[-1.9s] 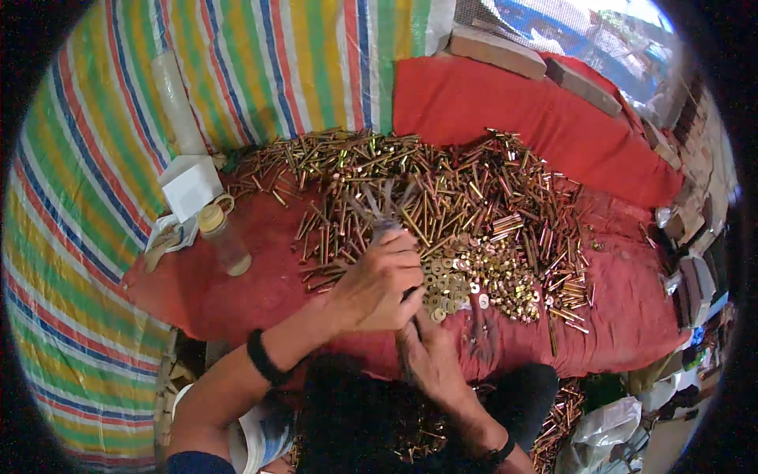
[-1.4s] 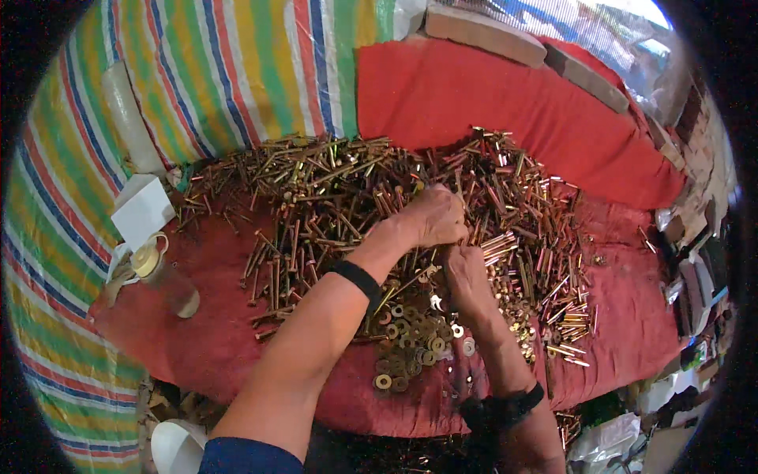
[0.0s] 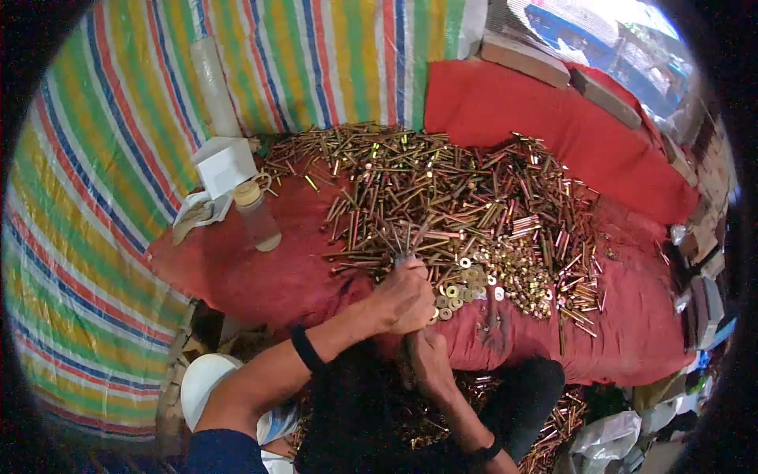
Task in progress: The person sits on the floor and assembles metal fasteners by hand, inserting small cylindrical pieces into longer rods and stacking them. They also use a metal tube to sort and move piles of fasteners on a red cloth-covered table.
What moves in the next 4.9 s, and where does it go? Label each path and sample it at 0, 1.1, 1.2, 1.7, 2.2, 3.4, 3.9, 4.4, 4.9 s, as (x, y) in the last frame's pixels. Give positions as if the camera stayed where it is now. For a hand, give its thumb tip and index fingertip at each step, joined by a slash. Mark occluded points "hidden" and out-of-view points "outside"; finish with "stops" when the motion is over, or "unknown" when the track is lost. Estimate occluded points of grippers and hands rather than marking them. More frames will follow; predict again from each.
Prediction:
metal hand rake: (405, 270) (410, 139) (403, 143) (408, 155) (405, 163) (411, 192) (407, 233) (400, 269) (405, 273)
pile of long brass bolts: (403, 196) (400, 212) (402, 214) (406, 215) (406, 219) (392, 190) (394, 187) (396, 195) (394, 194)
left hand: (424, 316)/(415, 311) (346, 178)/(354, 179) (354, 185)/(361, 186) (383, 182)/(388, 183) (427, 158)/(428, 159) (428, 216)/(430, 212) (438, 267)/(433, 263) (437, 307)/(426, 307) (471, 313)/(466, 298)
right hand: (414, 325)/(404, 348) (418, 145)/(431, 155) (413, 146)/(423, 153) (428, 174)/(419, 162) (426, 192)/(422, 182) (439, 246)/(434, 220) (428, 305)/(427, 279) (422, 358)/(422, 334) (433, 352)/(432, 333)

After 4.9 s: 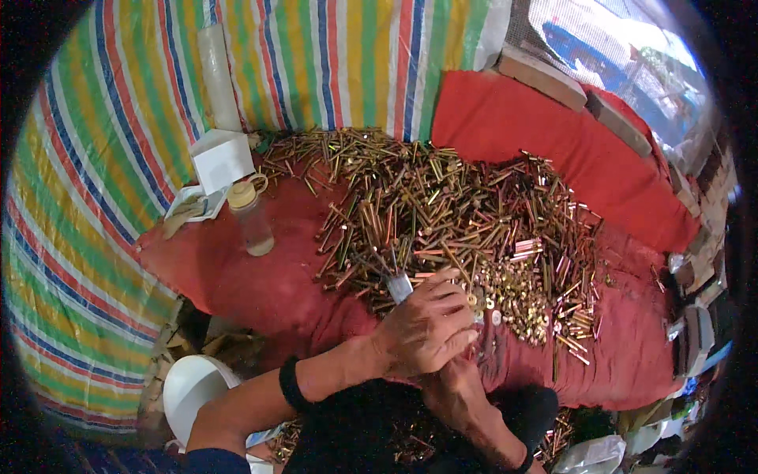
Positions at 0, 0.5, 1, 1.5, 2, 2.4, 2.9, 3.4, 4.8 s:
metal hand rake: (403, 293) (457, 211) (448, 177) (453, 190) (446, 199) (436, 215) (422, 241) (416, 267) (414, 309)
pile of long brass bolts: (397, 207) (382, 209) (382, 209) (381, 207) (384, 201) (383, 202) (387, 207) (402, 212) (399, 214)
left hand: (470, 341)/(465, 325) (509, 306)/(512, 276) (475, 200)/(463, 189) (469, 211)/(459, 197) (471, 203)/(470, 212) (460, 241)/(458, 237) (441, 283)/(444, 278) (446, 313)/(434, 313) (360, 316)/(350, 283)
right hand: (426, 374)/(425, 355) (483, 302)/(490, 282) (459, 193)/(460, 196) (458, 224)/(461, 216) (454, 240)/(456, 222) (441, 265)/(447, 263) (424, 316)/(431, 309) (409, 349)/(414, 345) (428, 366)/(441, 335)

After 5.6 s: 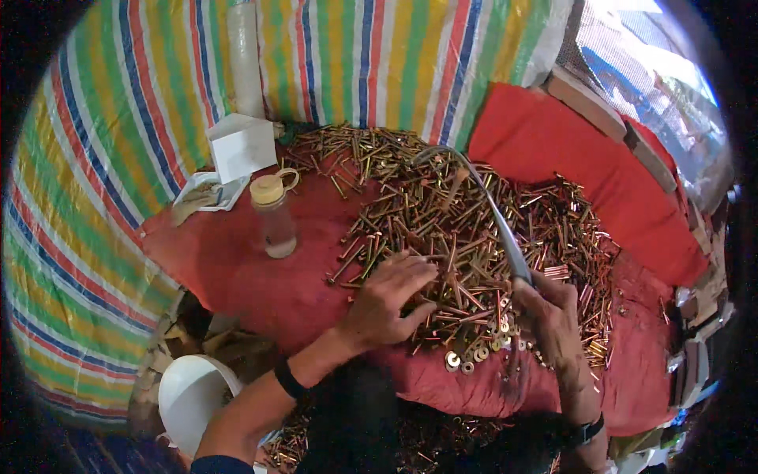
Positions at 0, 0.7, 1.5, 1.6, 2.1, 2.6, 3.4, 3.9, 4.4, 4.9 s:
metal hand rake: (502, 228) (462, 157) (416, 148) (426, 153) (494, 229) (501, 177) (344, 134) (407, 173) (480, 230) (427, 141)
pile of long brass bolts: (432, 225) (432, 225) (435, 237) (437, 237) (427, 229) (418, 222) (415, 226) (423, 225) (421, 225) (402, 219)
left hand: (432, 303)/(437, 267) (392, 293)/(385, 256) (371, 296)/(364, 264) (371, 294)/(363, 264) (370, 287)/(362, 263) (371, 286)/(361, 263) (379, 292)/(369, 270) (374, 288)/(367, 269) (362, 281)/(350, 255) (362, 277)/(347, 253)
right hand: (520, 280)/(514, 287) (490, 194)/(494, 191) (424, 165)/(428, 160) (446, 178)/(449, 173) (523, 275)/(522, 271) (522, 213)/(528, 222) (364, 156)/(369, 146) (437, 191)/(440, 185) (519, 270)/(517, 257) (455, 162)/(464, 165)

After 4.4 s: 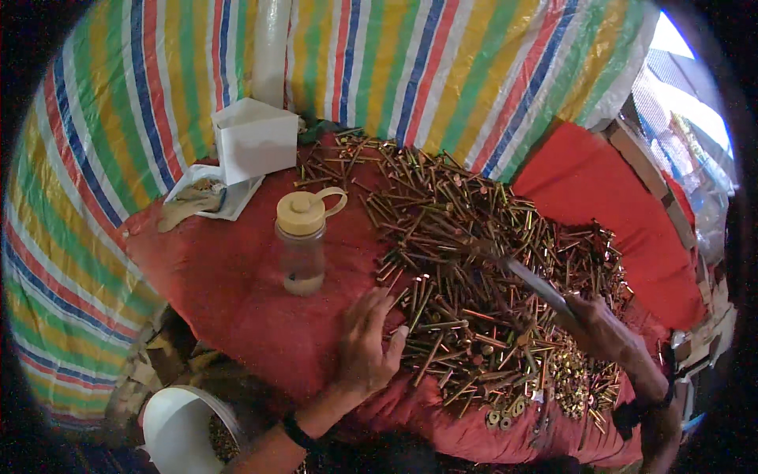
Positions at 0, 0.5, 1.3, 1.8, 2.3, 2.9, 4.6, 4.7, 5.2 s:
metal hand rake: (528, 278) (490, 172) (484, 208) (537, 296) (522, 348) (500, 375) (514, 365) (517, 367) (535, 389)
pile of long brass bolts: (468, 267) (457, 263) (453, 270) (458, 281) (463, 269) (483, 279) stops
left hand: (402, 330)/(390, 298) (403, 326)/(386, 295) (398, 324)/(384, 298) (392, 316)/(377, 292) (394, 328)/(385, 293) (461, 406)/(496, 352) (459, 321)/(465, 295) (462, 321)/(466, 295) (519, 346)/(531, 326)
right hand: (564, 325)/(562, 311) (521, 203)/(525, 206) (514, 243)/(512, 236) (556, 338)/(554, 337) (525, 414)/(538, 394) (487, 443)/(516, 419) (517, 429)/(525, 415) (518, 434)/(524, 419) (539, 462)/(523, 452)

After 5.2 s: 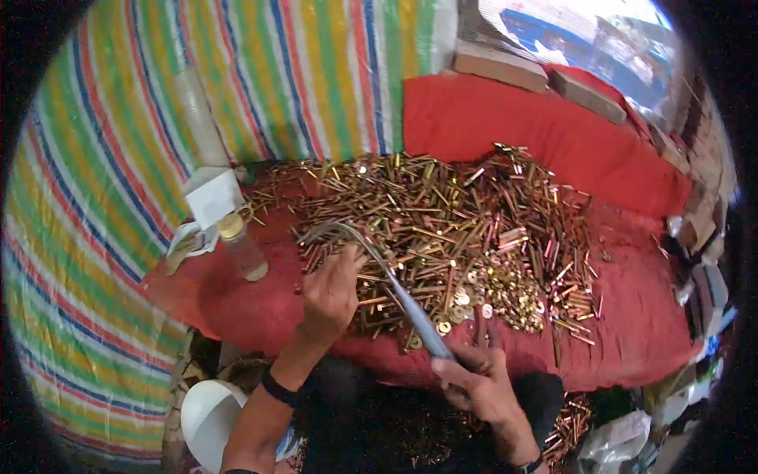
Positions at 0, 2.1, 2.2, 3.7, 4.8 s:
metal hand rake: (400, 293) (443, 411) (443, 411) hidden hidden
left hand: (353, 257)/(350, 240) (335, 364)/(328, 355) (338, 361)/(331, 350) (333, 368)/(328, 355) (363, 344)/(362, 336)
right hand: (434, 364)/(429, 361) (472, 438)/(476, 431) (467, 436)/(472, 431) (403, 413)/(407, 404) (575, 336)/(577, 322)

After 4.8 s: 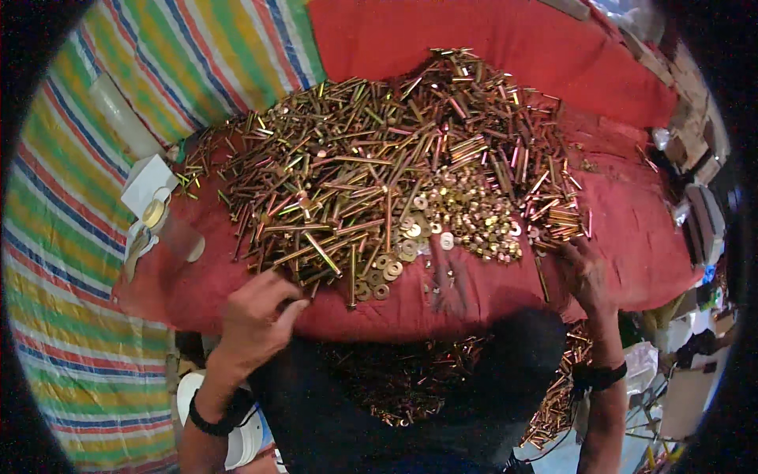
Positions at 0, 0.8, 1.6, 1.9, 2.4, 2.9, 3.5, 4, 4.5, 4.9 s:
long brass bolt: hidden hidden hidden (447, 170) (391, 288) (407, 284) (416, 288) (413, 305) stops
flat brass washer: (447, 241) (447, 241) (447, 241) (447, 241) (448, 240) (435, 257) (414, 277) (409, 294) hidden hidden
short metal sleeve: hidden hidden hidden hidden hidden (471, 269) (472, 271) (455, 293) (428, 301) (422, 299)
left hand: (300, 307)/(296, 298) (396, 248)/(402, 237) (414, 211)/(413, 206) (426, 180)/(421, 174) (383, 293)/(390, 280) (406, 288)/(408, 278) (410, 295)/(410, 283) (406, 307)/(407, 302) (416, 293)/(433, 299) (415, 303)/(425, 295)
right hand: (564, 261)/(564, 244) (554, 238)/(551, 222) (459, 262)/(460, 250) (452, 260)/(454, 251) (455, 258)/(458, 251) (458, 278)/(453, 265) (468, 283)/(459, 252) (455, 309)/(447, 282) (458, 293)/(460, 275) (488, 263)/(496, 258)

